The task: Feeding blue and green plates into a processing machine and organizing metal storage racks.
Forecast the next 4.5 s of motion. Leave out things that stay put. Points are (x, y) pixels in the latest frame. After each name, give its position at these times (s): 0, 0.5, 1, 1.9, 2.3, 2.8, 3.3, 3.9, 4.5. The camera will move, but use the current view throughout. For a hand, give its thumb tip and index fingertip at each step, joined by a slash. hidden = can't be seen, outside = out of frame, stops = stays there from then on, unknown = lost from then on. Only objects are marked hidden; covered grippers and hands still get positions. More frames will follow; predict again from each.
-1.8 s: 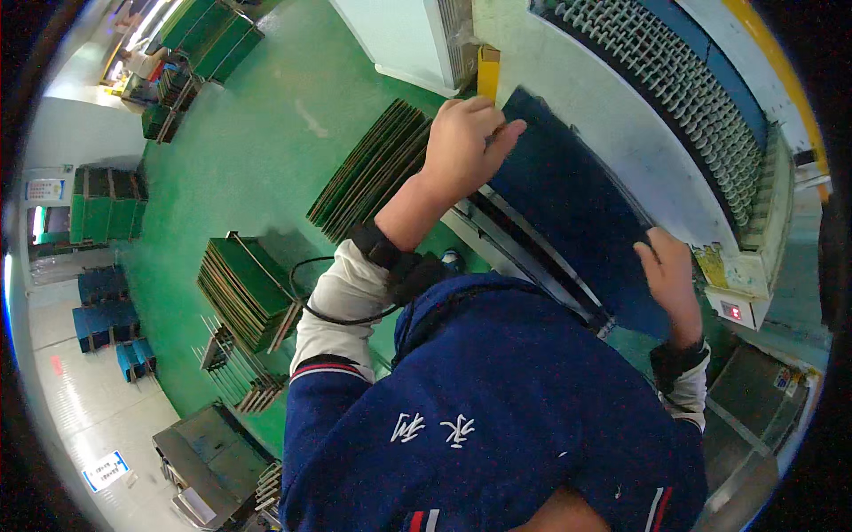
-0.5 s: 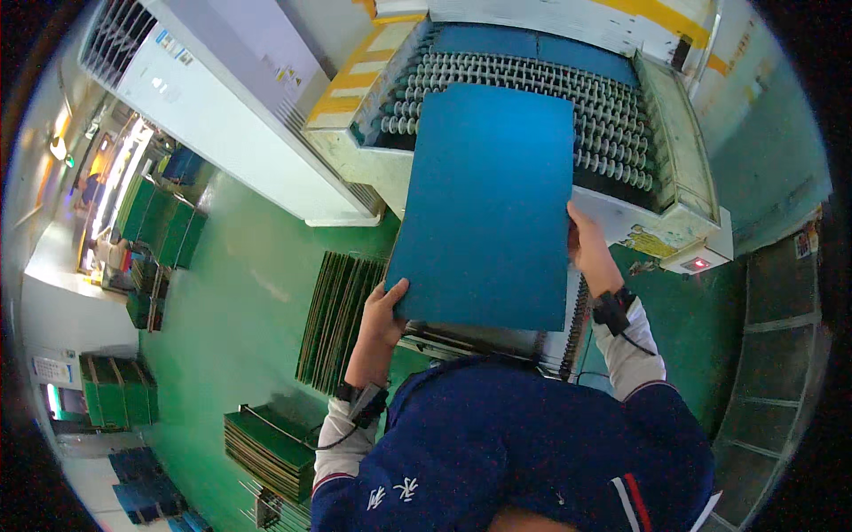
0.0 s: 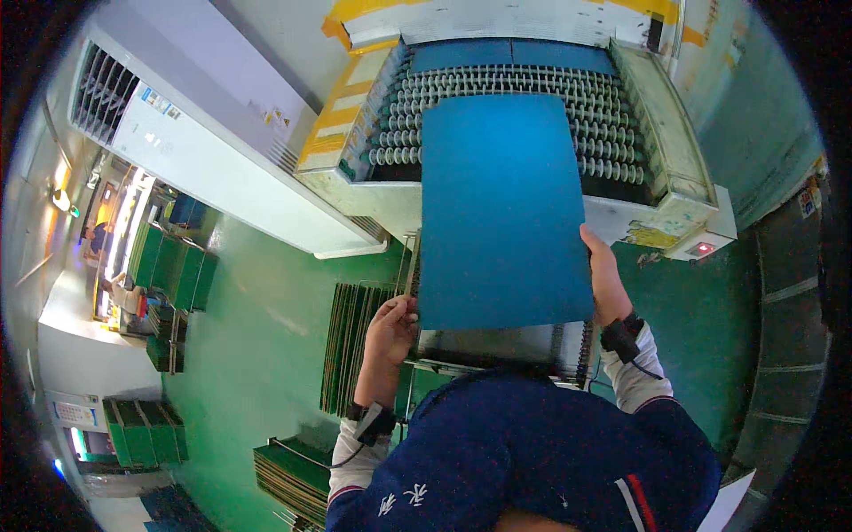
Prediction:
blue plate: (502, 210) (512, 196) (478, 170) (446, 136) (447, 132) (451, 125) (447, 97) stops
blue plate: (509, 209) (522, 190) (599, 162) (590, 136) (594, 131) (596, 128) (593, 123) (542, 156) (542, 156)
blue plate: hidden hidden hidden hidden hidden hidden hidden (472, 360) (454, 357)
left hand: (399, 300)/(405, 297) (427, 290)/(431, 291) (386, 260)/(390, 259) (368, 216)/(370, 219) (371, 209)/(372, 212) (375, 202)/(378, 207) (379, 226)/(384, 230) (375, 331)/(377, 332) (400, 344)/(398, 344)
right hand: (584, 227)/(565, 228) (597, 217)/(576, 217) (649, 219)/(629, 213) (643, 217)/(633, 217) (639, 212)/(631, 217) (619, 211)/(613, 221) (623, 201)/(611, 214) (532, 302)/(531, 312) (502, 361)/(508, 353)

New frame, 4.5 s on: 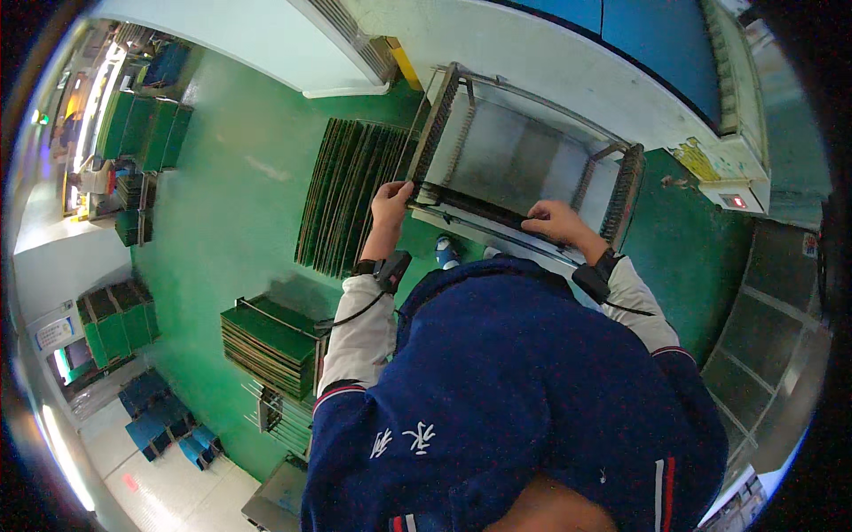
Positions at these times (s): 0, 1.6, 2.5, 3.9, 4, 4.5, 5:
blue plate: (479, 206) (470, 204) (479, 198) (477, 192) stops
left hand: (410, 184)/(406, 184) (423, 191)/(417, 185) (423, 188)/(417, 183) (420, 180)/(418, 184) (424, 176)/(423, 182) stops
right hand: (526, 225)/(532, 219) (535, 229)/(537, 226) (539, 227)/(541, 222) (538, 220)/(542, 213) (541, 219)/(545, 211) (548, 221)/(553, 215) (546, 220)/(547, 205)

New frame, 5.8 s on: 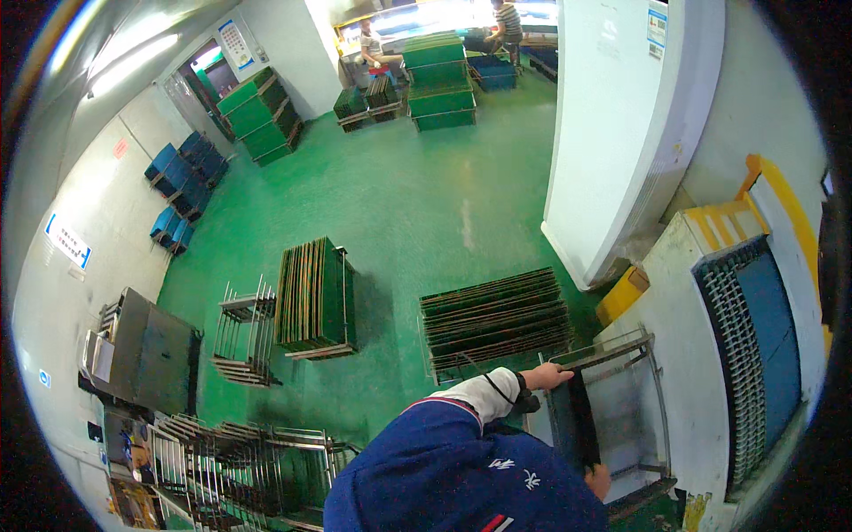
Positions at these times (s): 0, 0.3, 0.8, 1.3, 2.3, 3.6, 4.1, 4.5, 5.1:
blue plate: (583, 419) (580, 419) (588, 415) (657, 415) (689, 366) (735, 363) (741, 349) stops
blue plate: (586, 418) (583, 418) (593, 414) (663, 415) (692, 369) (740, 443) (746, 440) stops
left hand: (571, 374)/(560, 375) (572, 375)/(561, 376) (570, 373)/(559, 377) (573, 373)/(562, 374) (614, 341)/(624, 349) (643, 327)/(647, 325) (647, 315)/(650, 313) (653, 310)/(654, 309) (656, 307)/(656, 308)
right hand: (587, 473)/(592, 470) (582, 476)/(589, 470) (598, 475)/(607, 473) (674, 472)/(678, 477) (716, 402)/(703, 398) (690, 520)/(690, 511) (691, 518)/(693, 510) (693, 511)/(695, 506) (697, 508)/(698, 503)

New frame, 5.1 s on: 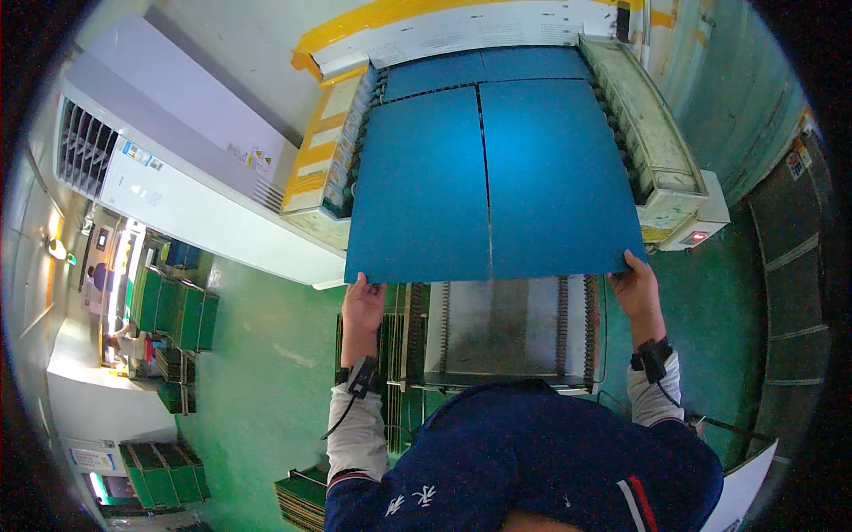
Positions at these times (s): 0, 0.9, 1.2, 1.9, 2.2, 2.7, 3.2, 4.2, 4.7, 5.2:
blue plate: (421, 184) (423, 173) (424, 170) (335, 291) stops
blue plate: (560, 177) (560, 170) (561, 166) (553, 162) (525, 175) stops
blue plate: hidden hidden hidden hidden (484, 381) (484, 381) (477, 383) (498, 375) (500, 360) (493, 357)
left hand: (360, 275)/(362, 274) (357, 262)/(363, 261) (359, 259)/(364, 258) (359, 261)/(360, 254) (356, 317)/(364, 310) (391, 373)/(394, 368) (413, 387)/(418, 383) (461, 380)/(466, 387) (462, 376)/(467, 382) (467, 376)/(467, 379)
right hand: (630, 251)/(624, 247) (628, 243)/(621, 240) (628, 238)/(621, 236) (630, 227)/(620, 227) (611, 246)/(587, 248) (534, 339)/(531, 335) (511, 390)/(513, 376) (516, 378)/(518, 370) (521, 371)/(524, 364) (514, 372)/(518, 360)

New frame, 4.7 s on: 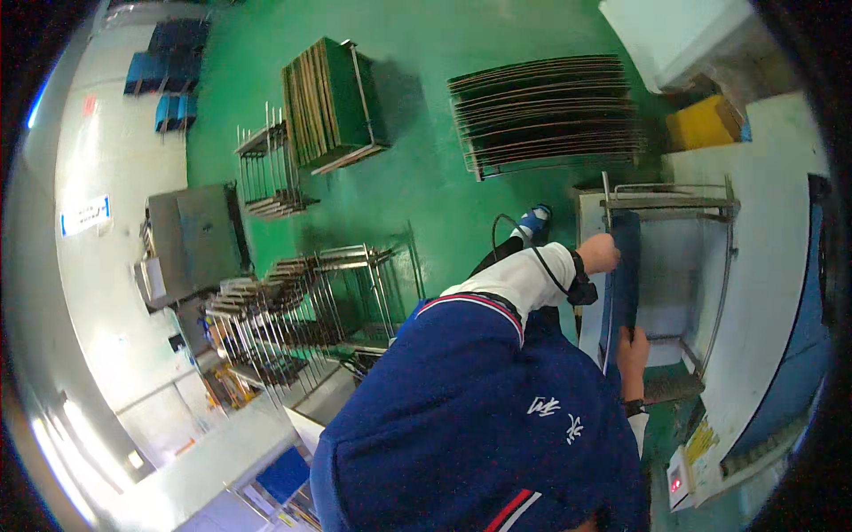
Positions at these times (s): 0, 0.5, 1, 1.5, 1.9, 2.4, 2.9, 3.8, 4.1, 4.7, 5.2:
blue plate: (622, 286) (624, 280) (628, 277) (625, 287) (605, 315) (629, 335) (749, 387) (765, 355) (768, 369) (767, 409) (761, 427)
left hand: (613, 255)/(604, 259) (614, 262)/(609, 261) (618, 257)/(614, 259) (622, 265)/(614, 257) (609, 267)/(600, 258) (599, 254)/(600, 261) (674, 253)/(672, 250) (704, 240)/(710, 237) (707, 241)/(713, 238) (712, 234)/(719, 230) (716, 237)/(723, 231)
right hand: (624, 330)/(628, 328) (626, 325)/(633, 322) (627, 322)/(639, 313) (630, 322)/(638, 319) (619, 335)/(620, 334) (650, 390)/(653, 384) (713, 460)/(721, 453) (717, 403)/(721, 393) (725, 388)/(725, 371) (740, 392)/(744, 378) (751, 393)/(755, 382)

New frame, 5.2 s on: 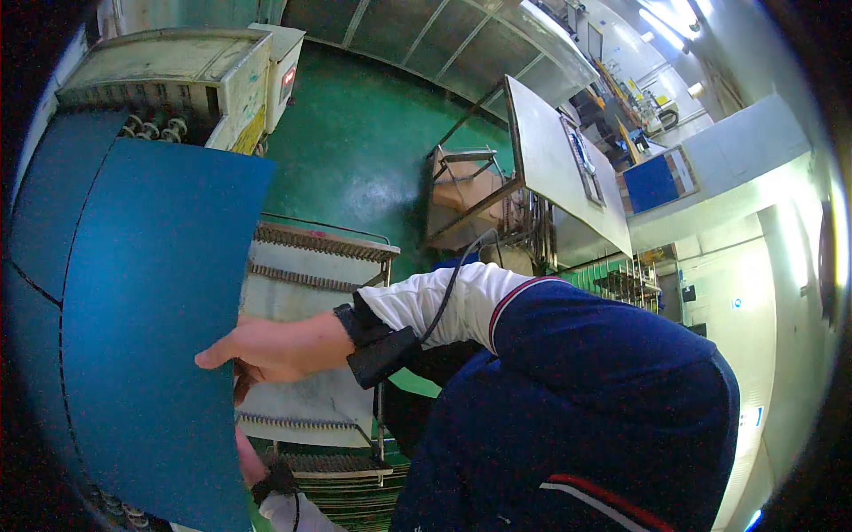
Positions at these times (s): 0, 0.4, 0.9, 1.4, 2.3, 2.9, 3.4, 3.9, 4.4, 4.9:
blue plate: (160, 326) (155, 330) (110, 393) (101, 416) (149, 436) (149, 436) (149, 436) hidden hidden hidden
slotted metal rack: (313, 352) (313, 352) (313, 352) (313, 352) (305, 353) (323, 335) (438, 390) (532, 415) (622, 388) (684, 327)
left hand: (216, 421)/(205, 423) (222, 414)/(210, 417) (231, 403)/(215, 400) (227, 403)/(212, 402) (316, 453)/(321, 464) (393, 439)/(405, 441) (557, 400)/(557, 388) (617, 374)/(612, 360) (656, 339)/(651, 328) (694, 288)/(688, 286)
right hand: (200, 363)/(188, 363) (190, 358)/(182, 362) (191, 336)/(185, 340) (185, 336)/(180, 340) (313, 229)/(303, 214) (314, 208)/(303, 201) (308, 286)/(280, 280) (422, 444)/(385, 457) (586, 452)/(579, 460) (688, 365)/(685, 370)

